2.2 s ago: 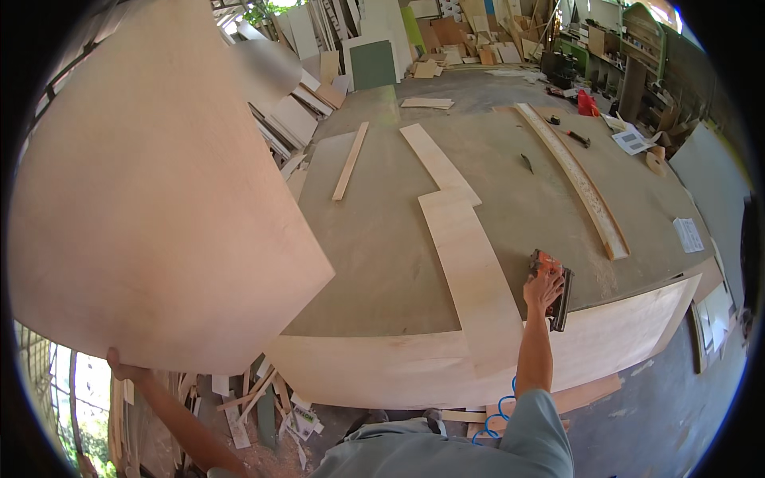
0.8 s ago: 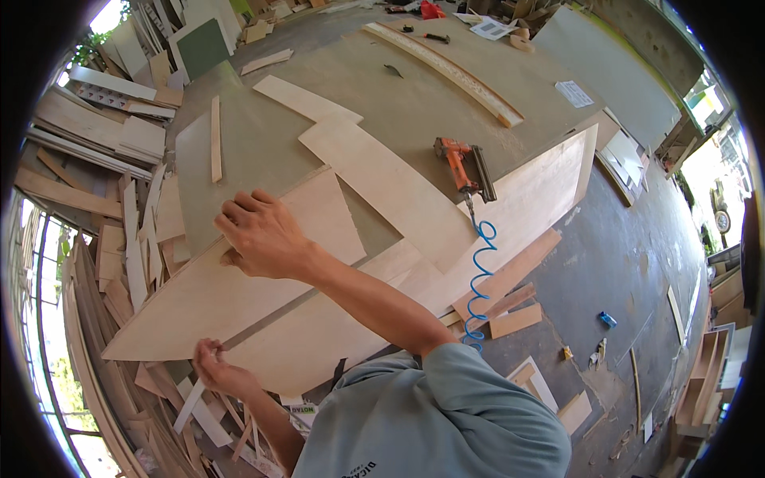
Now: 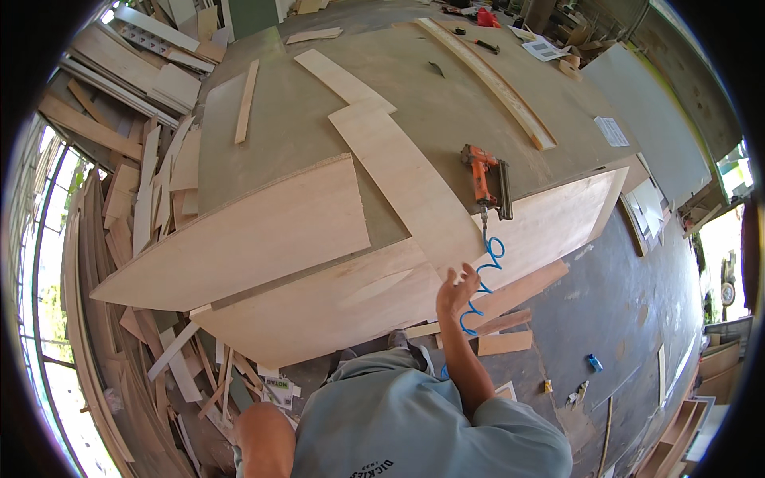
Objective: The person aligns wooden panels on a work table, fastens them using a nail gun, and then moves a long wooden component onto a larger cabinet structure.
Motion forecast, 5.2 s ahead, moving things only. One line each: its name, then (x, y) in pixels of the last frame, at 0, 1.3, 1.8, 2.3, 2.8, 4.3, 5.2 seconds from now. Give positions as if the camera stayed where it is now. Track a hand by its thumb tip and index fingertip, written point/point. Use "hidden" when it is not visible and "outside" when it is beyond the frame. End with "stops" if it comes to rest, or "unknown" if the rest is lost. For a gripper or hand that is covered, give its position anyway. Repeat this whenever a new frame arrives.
long narrow plywood panel: (410, 185) (266, 51) (212, 133) (229, 147) (228, 155) (228, 146) (231, 145)
left hand: outside (45, 285)/(48, 262) (77, 268)/(82, 260) (95, 265)/(99, 258) (96, 266)/(101, 258) (96, 273)/(99, 262) (107, 277)/(102, 275)
right hand: (449, 270)/(461, 267) (477, 129)/(461, 139) (365, 79)/(360, 97) (374, 97)/(371, 105) (373, 96)/(363, 101) (392, 111)/(394, 105) (405, 107)/(411, 102)

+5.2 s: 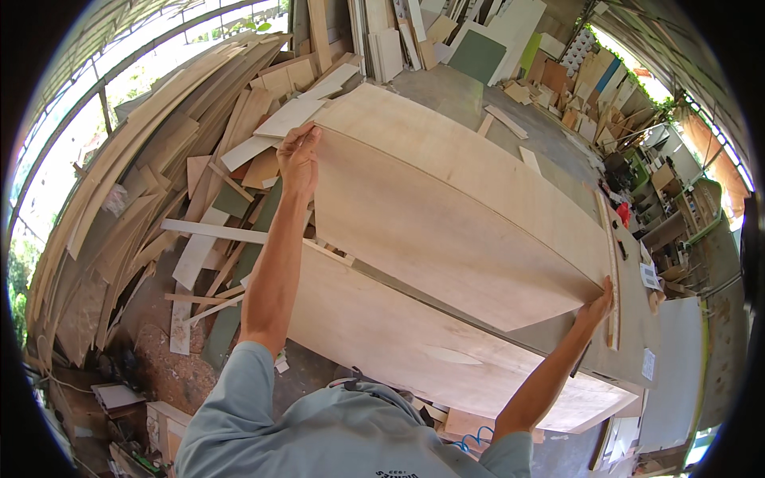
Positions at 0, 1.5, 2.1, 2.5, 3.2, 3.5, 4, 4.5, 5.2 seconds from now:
long narrow plywood panel: (472, 170) (477, 182) (489, 163) (510, 136) (486, 180) (477, 186) (481, 181) (487, 181) (506, 190)
left hand: (315, 133)/(310, 124) (324, 129)/(328, 120) (331, 113)/(323, 83) (341, 81)/(341, 58) (348, 106)/(358, 80) (338, 104)/(345, 109) (312, 126)/(319, 123) (315, 126)/(320, 119) (300, 113)/(310, 109)
right hand: (609, 278)/(606, 274) (609, 282)/(606, 278) (614, 281)/(616, 274) (626, 274)/(632, 265) (613, 286)/(608, 266) (605, 275)/(602, 257) (611, 270)/(604, 257) (601, 304)/(604, 294) (595, 291)/(599, 288)

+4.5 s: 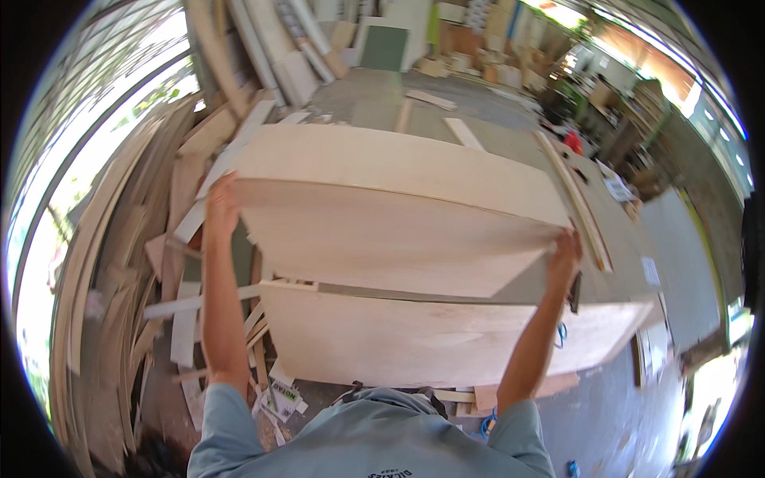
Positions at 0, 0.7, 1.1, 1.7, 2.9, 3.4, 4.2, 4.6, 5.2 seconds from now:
long narrow plywood panel: (400, 165) (422, 165) (422, 165) (418, 167) (406, 176) (457, 171) (436, 172) (450, 174) (452, 176)
left hand: (232, 179)/(234, 170) (214, 173)/(222, 164) (214, 172)/(221, 165) (203, 175)/(209, 169) (183, 184)/(190, 181) (198, 117)/(191, 114) (484, 160)/(458, 138) stops
right hand: (568, 233)/(568, 222) (555, 223)/(559, 219) (554, 221)/(558, 218) (550, 219)/(553, 217) (469, 227)/(475, 199) (467, 224)/(474, 197) (487, 228)/(494, 208) (539, 228)/(549, 215) (544, 222)/(550, 221)

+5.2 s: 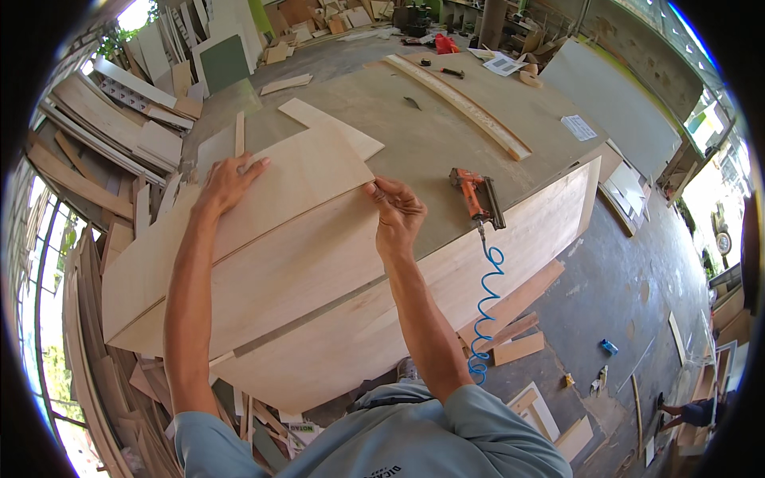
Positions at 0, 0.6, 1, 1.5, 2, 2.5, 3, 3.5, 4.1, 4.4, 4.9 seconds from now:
orange pneumatic nail gun: (476, 196) (476, 196) (476, 196) (476, 196) (475, 195) (474, 203) (510, 203) (436, 155) (428, 155) (423, 155) (422, 157)
right hand: (369, 187)/(375, 181) (371, 185)/(373, 181) (370, 185)/(373, 186) (413, 180)/(408, 191) (465, 216)/(476, 207) (469, 221)/(475, 222) (539, 223)/(511, 215) (489, 162)/(432, 168) (471, 158)/(425, 168) (470, 161)/(423, 169) (467, 165)/(424, 171)

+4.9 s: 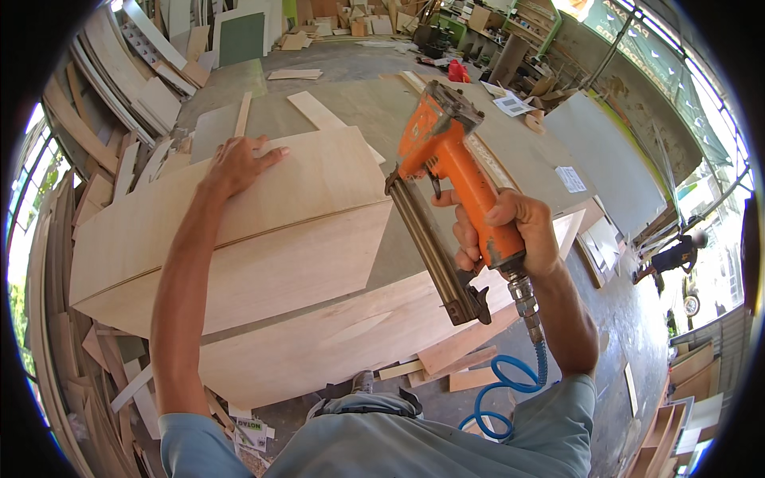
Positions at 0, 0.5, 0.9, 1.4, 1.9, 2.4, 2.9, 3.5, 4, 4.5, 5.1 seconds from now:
long narrow plywood panel: (237, 206) (235, 204) (237, 203) (232, 199) (206, 206) (209, 210) (220, 202) stops
orange pneumatic nail gun: (457, 191) (443, 192) (444, 195) (398, 181) (357, 217) (357, 226) (434, 269) (445, 231) (418, 215) (414, 214) (394, 220)
left hand: (288, 155)/(260, 143) (287, 154)/(261, 141) (289, 153)/(263, 141) (286, 153)/(261, 141) (280, 204)/(282, 129) (265, 244)/(296, 137) (260, 235)/(297, 157) (263, 236)/(296, 156) stops
right hand: (495, 209)/(449, 203) (486, 209)/(434, 205) (484, 213)/(434, 206) (421, 226)/(394, 193) (385, 276)/(359, 227) (372, 289)/(359, 231) (428, 367)/(420, 289) (473, 281)/(432, 236) (438, 251)/(404, 216) (434, 246)/(400, 216) (426, 252)/(384, 236)

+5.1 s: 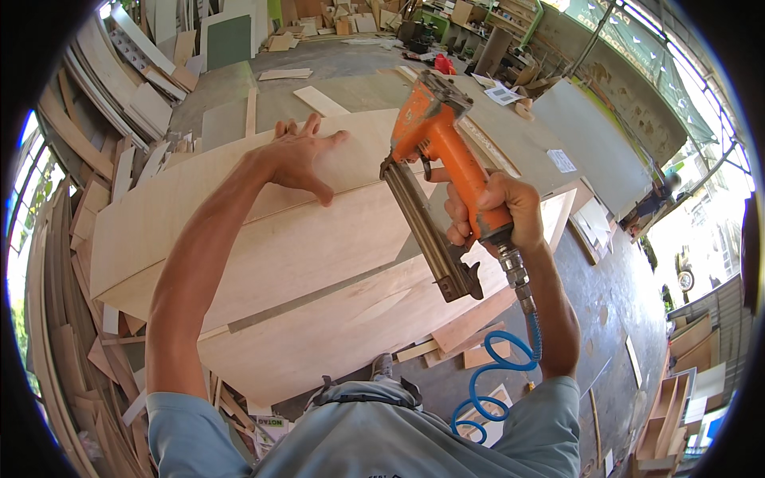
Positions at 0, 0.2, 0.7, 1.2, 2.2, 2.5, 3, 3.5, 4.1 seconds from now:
wide plywood panel: (275, 253) (275, 253) (275, 253) (275, 253) (275, 253) (275, 253) (266, 256) (259, 250) (275, 260)
long narrow plywood panel: (258, 179) (255, 180) (252, 179) (255, 180) (253, 179) (243, 180) (230, 181) (236, 170) (236, 182)
orange pneumatic nail gun: (448, 176) (441, 175) (436, 176) (423, 178) (441, 192) (487, 294) (439, 417) (440, 431) (456, 396)
left hand: (313, 205)/(339, 135) (313, 205)/(338, 135) (311, 204)/(338, 136) (318, 200)/(340, 136) (325, 206)/(344, 133) (303, 201)/(302, 141) (91, 271)/(90, 260) (103, 278)/(98, 263) (112, 283)/(111, 271)
right hand: (485, 192)/(446, 186) (480, 191)/(437, 184) (474, 197)/(425, 182) (466, 195)/(412, 182) (483, 233)/(440, 199) (500, 337)/(485, 295) (432, 422)/(431, 424) (431, 437)/(429, 437) (457, 406)/(461, 396)

